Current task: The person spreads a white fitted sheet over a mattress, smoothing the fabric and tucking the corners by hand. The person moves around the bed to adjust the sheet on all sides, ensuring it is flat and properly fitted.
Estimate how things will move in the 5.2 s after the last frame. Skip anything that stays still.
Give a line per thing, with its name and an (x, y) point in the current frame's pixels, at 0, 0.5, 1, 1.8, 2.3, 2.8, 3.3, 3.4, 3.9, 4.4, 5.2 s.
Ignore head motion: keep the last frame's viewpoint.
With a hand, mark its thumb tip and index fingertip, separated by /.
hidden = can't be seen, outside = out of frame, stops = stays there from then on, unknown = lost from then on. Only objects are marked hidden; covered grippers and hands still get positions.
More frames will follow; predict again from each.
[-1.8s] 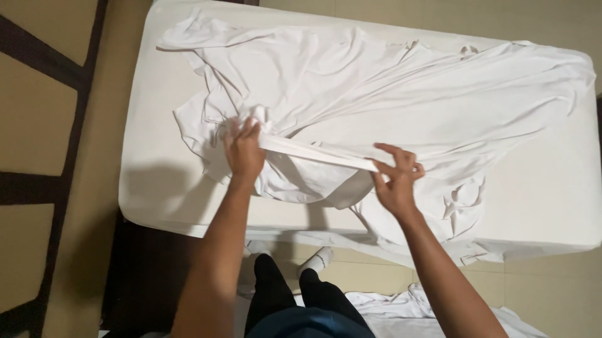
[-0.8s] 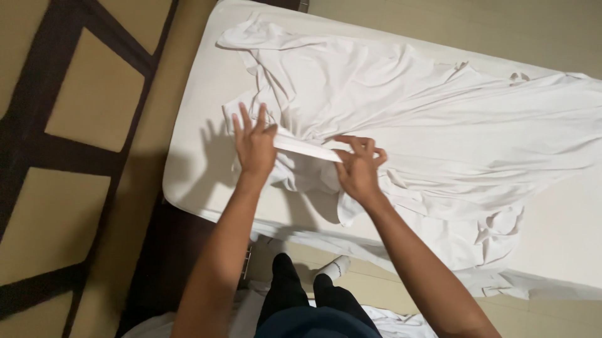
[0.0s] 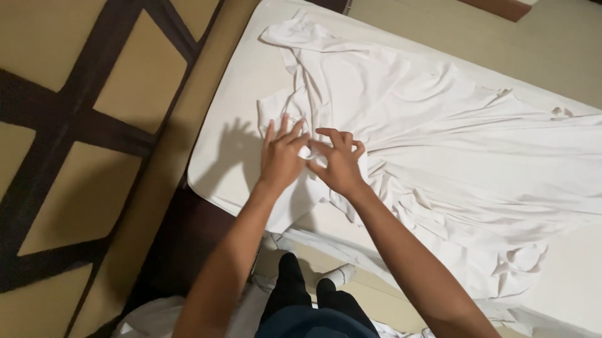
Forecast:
white bed sheet: (423, 155) (410, 140) (394, 142) (366, 142) (376, 157) (400, 167) (361, 177) (349, 179) (308, 169) (279, 174) (271, 172)
left hand: (299, 151)/(308, 135) (228, 145)/(229, 136) (207, 133)/(216, 121) (181, 156)/(184, 147) (230, 186)/(229, 173) (221, 221)/(217, 206) (162, 245)/(163, 233) (157, 249)/(159, 238) (151, 273)/(144, 251) (124, 251)/(122, 242) (99, 274)/(92, 262)
right hand: (306, 171)/(310, 141) (321, 141)/(315, 134) (277, 163)/(282, 140) (236, 174)/(236, 172) (237, 211)/(232, 176) (264, 232)/(251, 227) (231, 226)/(222, 220) (222, 215)/(209, 206) (180, 217)/(171, 213) (136, 248)/(122, 247) (169, 231)/(170, 228)

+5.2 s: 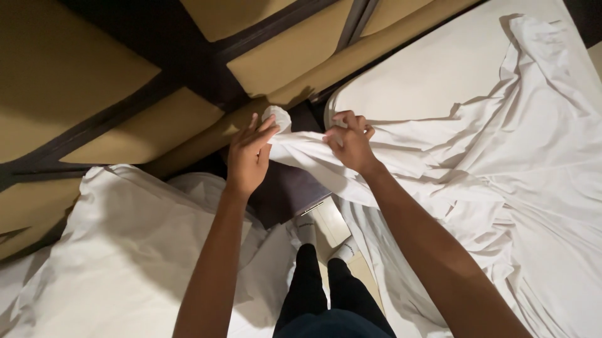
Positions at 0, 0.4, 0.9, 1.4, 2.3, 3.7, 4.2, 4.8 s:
white bed sheet: (541, 188) (543, 189) (536, 184) (537, 184) (533, 179) (525, 165) (522, 207) (522, 207)
left hand: (268, 141)/(276, 127) (287, 141)/(291, 126) (268, 134)/(270, 128) (296, 142)/(296, 134) (309, 150)/(303, 128) (287, 116)/(275, 99) (313, 156)/(300, 131) (398, 240)/(387, 202)
right hand: (325, 144)/(326, 142) (296, 141)/(293, 139) (324, 140)/(319, 131) (307, 141)/(294, 127) (330, 125)/(326, 116) (329, 105)/(326, 80) (365, 151)/(366, 129) (470, 249)/(494, 222)

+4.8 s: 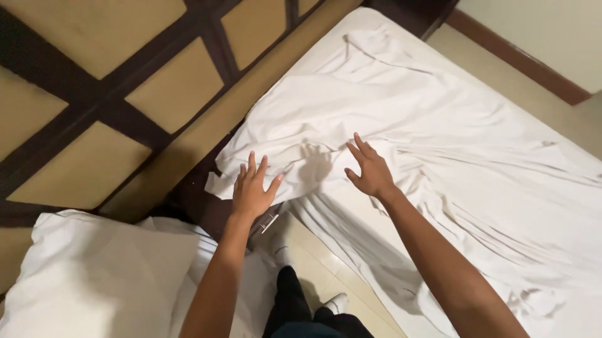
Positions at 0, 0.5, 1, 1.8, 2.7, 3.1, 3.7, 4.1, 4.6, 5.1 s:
left hand: (281, 179)/(266, 156) (331, 209)/(314, 178) (368, 205)/(353, 174) (414, 211)/(395, 183) outside outside outside outside outside outside
right hand: (346, 172)/(348, 143) (438, 226)/(446, 193) (480, 230)/(494, 199) (525, 214)/(533, 183) (572, 281)/(575, 245) outside outside outside outside outside

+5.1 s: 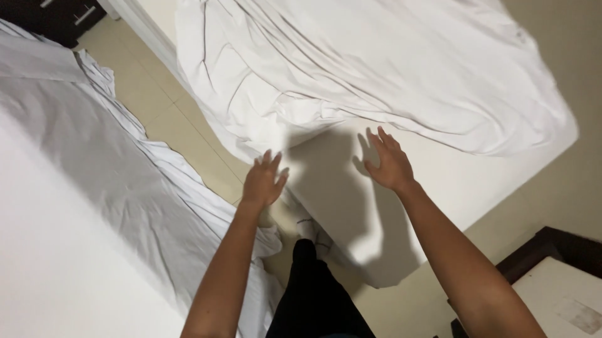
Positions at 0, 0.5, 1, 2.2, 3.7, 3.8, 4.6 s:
white bed sheet: (329, 42) (329, 42) (313, 68) (375, 146) (379, 177) (381, 179) (387, 184)
left hand: (287, 173)/(279, 153) (318, 130)/(314, 104) (319, 126)/(317, 104) (372, 226)/(372, 207) (377, 217)/(375, 201) (378, 217)/(376, 201) (378, 225)/(376, 215)
right hand: (365, 164)/(369, 131) (354, 126)/(359, 101) (348, 125)/(350, 99) (406, 210)/(399, 199) (407, 202)/(402, 191) (407, 203)/(402, 192) (406, 209)/(402, 201)

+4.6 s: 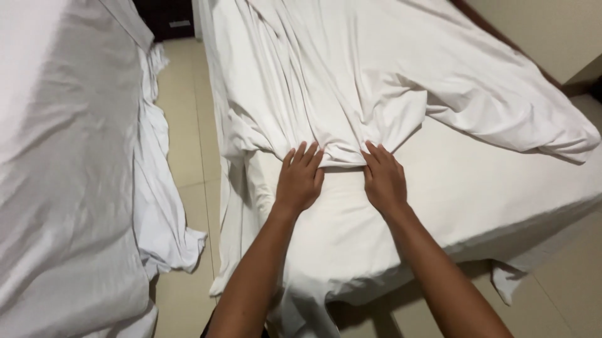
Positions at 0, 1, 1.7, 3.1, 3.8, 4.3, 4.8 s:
white bed sheet: (339, 52) (367, 80) (366, 61) (361, 64) (380, 87) (382, 95) (380, 87)
left hand: (321, 169)/(321, 150) (352, 230)/(354, 217) (378, 180)/(372, 144) (376, 184)/(383, 168) (386, 245)/(406, 241) (370, 199)/(380, 182) (378, 210)/(384, 186)
right hand: (367, 164)/(363, 149) (386, 213)/(386, 195) (392, 217)/(412, 193) (387, 180)/(382, 172) (422, 253)/(415, 230) (387, 259)/(398, 227) (386, 202)/(393, 175)

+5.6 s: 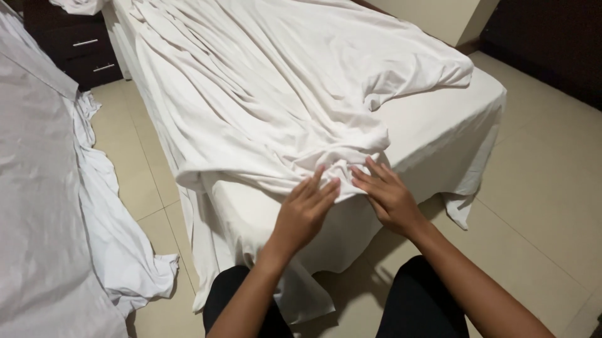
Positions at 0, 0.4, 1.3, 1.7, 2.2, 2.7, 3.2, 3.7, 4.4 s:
white bed sheet: (277, 66) (281, 65) (275, 70) (283, 76) (277, 81) (277, 91) (279, 92) (289, 89) (292, 93)
left hand: (327, 200)/(337, 188) (314, 168)/(315, 156) (282, 192)/(287, 174) (220, 238)/(227, 215) (251, 246)/(237, 220) (278, 229)/(280, 217) (314, 244)/(316, 227) (343, 229)/(354, 218) (370, 215)/(381, 198)
right hand: (365, 191)/(352, 179) (354, 213)/(354, 186) (314, 188)/(324, 145) (275, 221)/(256, 195) (263, 218)/(248, 201) (288, 216)/(281, 175) (359, 199)/(338, 182) (358, 191)/(345, 166) (393, 207)/(383, 190)

